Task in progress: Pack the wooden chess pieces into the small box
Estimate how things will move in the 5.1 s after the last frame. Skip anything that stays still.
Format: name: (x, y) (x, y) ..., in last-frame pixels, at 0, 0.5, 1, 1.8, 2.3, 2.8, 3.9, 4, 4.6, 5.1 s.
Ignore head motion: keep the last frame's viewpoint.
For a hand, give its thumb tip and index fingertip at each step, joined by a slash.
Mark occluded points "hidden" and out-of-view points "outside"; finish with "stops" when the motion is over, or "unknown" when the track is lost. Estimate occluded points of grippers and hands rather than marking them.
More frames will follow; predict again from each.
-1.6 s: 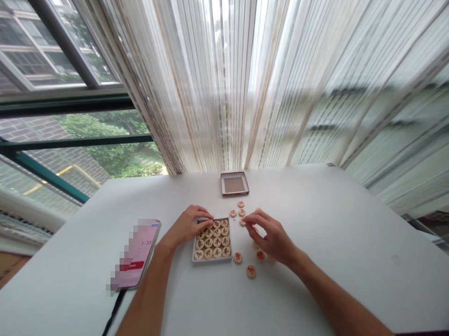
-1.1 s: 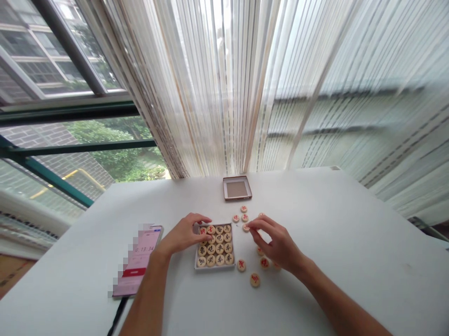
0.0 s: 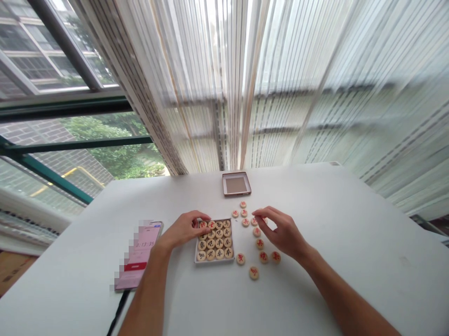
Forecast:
round wooden chess piece with red character: hidden (282, 242) (282, 242) (282, 242) (282, 242) (282, 242) (245, 216) (243, 221) (239, 226) (241, 226)
left hand: (211, 228)/(211, 221) (212, 227)/(212, 221) (212, 228)/(211, 221) (214, 221)/(211, 214) (233, 230)/(234, 227) (243, 244)/(245, 242) (230, 219)/(229, 221) (236, 224)/(234, 224) (240, 230)/(240, 224) (240, 229)/(243, 222)
right hand: (259, 218)/(253, 217) (264, 213)/(259, 211) (267, 211)/(262, 207) (258, 219)/(255, 217) (255, 220)/(244, 214) (265, 214)/(261, 214) (246, 224)/(242, 213) (242, 228)/(239, 220) (242, 232)/(241, 227) (244, 229)/(242, 224)

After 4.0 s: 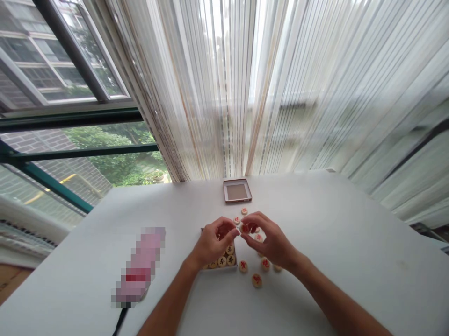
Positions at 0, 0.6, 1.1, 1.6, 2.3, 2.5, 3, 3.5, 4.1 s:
left hand: (238, 231)/(236, 230) (242, 237)/(242, 231) (242, 236)/(245, 228) (243, 238)/(244, 229) (218, 220)/(224, 217) (213, 223)/(213, 220) (212, 226)/(213, 224) (245, 245)/(247, 226) (245, 240)/(248, 228)
right hand: (244, 235)/(241, 226) (244, 239)/(243, 234) (246, 236)/(244, 231) (246, 234)/(247, 232) (249, 228)/(252, 227) (250, 228)/(252, 226) (250, 228)/(252, 225) (249, 231)/(251, 229) (246, 236)/(246, 231)

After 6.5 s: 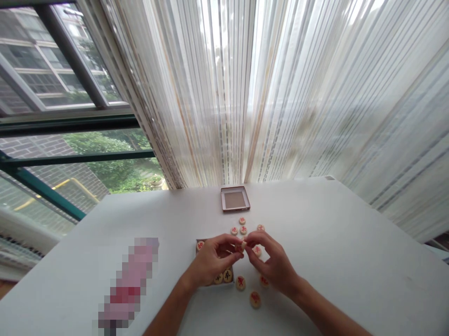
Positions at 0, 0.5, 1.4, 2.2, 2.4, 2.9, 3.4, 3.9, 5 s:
round wooden chess piece with red character: (243, 245) (241, 243) (221, 233) (214, 231) (213, 233) (213, 235) (213, 230) (218, 241) (217, 241)
left hand: (243, 255)/(244, 243) (241, 251)/(245, 237) (223, 232)/(223, 228) (217, 231)/(217, 229) (217, 234)/(220, 233) (220, 239)/(220, 236) (217, 234)/(218, 227) (220, 245)/(225, 237) (218, 245)/(221, 240)

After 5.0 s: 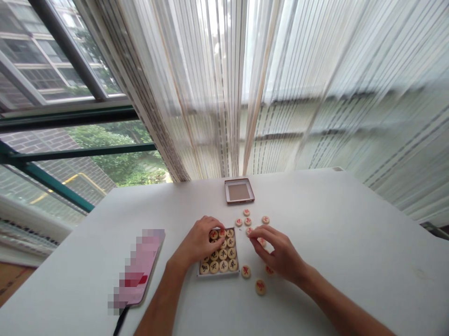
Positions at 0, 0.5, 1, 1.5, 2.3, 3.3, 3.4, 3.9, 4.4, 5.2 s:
round wooden chess piece with red character: (246, 212) (246, 212) (246, 212) (246, 212) (246, 212) (251, 209) (252, 208) (255, 206) (274, 210) (272, 209)
left hand: (223, 236)/(226, 231) (222, 236)/(225, 231) (222, 236)/(225, 231) (223, 235)/(225, 231) (219, 222)/(222, 223) (220, 223)/(222, 220) (221, 223)/(223, 221) (222, 223)/(224, 223) (223, 224)/(225, 225) (225, 225)/(228, 225)
right hand: (255, 240)/(249, 240) (266, 222)/(261, 220) (269, 216)/(263, 211) (262, 224)/(255, 217) (250, 210)/(248, 207) (249, 206)/(250, 201) (250, 206)/(251, 201) (253, 206)/(251, 204) (271, 211)/(270, 208) (270, 213)/(267, 208)

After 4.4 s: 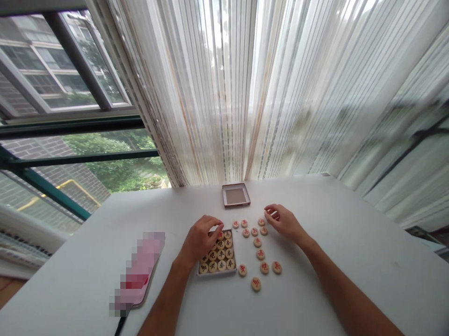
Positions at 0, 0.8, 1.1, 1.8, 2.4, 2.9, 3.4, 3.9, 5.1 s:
round wooden chess piece with red character: (268, 213) (266, 212) (253, 225) (243, 234) (241, 235) (243, 233) (242, 233) (248, 230) (249, 228)
left hand: (221, 226)/(223, 227) (223, 228)/(226, 227) (235, 235)/(238, 231) (242, 236)/(243, 233) (243, 240)/(241, 232) (243, 240)/(245, 230) (242, 239)/(245, 230) (205, 223)/(207, 219) (229, 228)/(231, 227)
right hand: (266, 214)/(264, 212) (265, 216)/(262, 211) (254, 230)/(249, 221) (247, 246)/(243, 234) (248, 243)/(246, 235) (247, 241)/(243, 233) (249, 239)/(243, 234) (251, 234)/(248, 229) (251, 230)/(249, 227)

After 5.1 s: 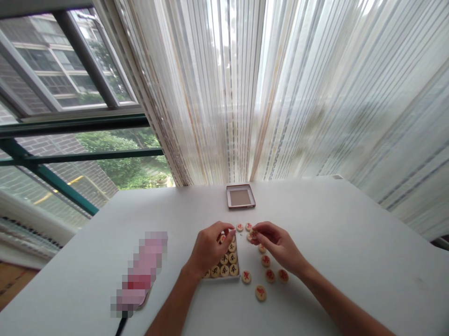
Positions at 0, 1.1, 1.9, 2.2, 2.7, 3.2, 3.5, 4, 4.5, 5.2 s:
round wooden chess piece with red character: (254, 232) (279, 217) hidden hidden hidden hidden (279, 223) stops
round wooden chess piece with red character: (269, 235) (269, 235) (269, 235) (269, 235) (270, 234) (268, 234) (252, 242) (250, 240) (248, 240) (254, 233)
left hand: (233, 231)/(235, 230) (222, 226)/(225, 226) (235, 239)/(238, 237) (240, 244)/(243, 244) (237, 241)/(241, 241) (240, 241)/(242, 241) (251, 246)/(248, 241) (250, 246)/(247, 237) (248, 245)/(248, 237) (247, 242)/(245, 236)
right hand: (257, 235)/(254, 231) (277, 213)/(277, 212) (270, 225)/(268, 226) (270, 233)/(266, 230) (270, 235)/(266, 237) (268, 241)/(266, 238) (257, 252)/(250, 245) (254, 247)/(247, 237) (254, 246)/(247, 236) (257, 238)/(253, 229)

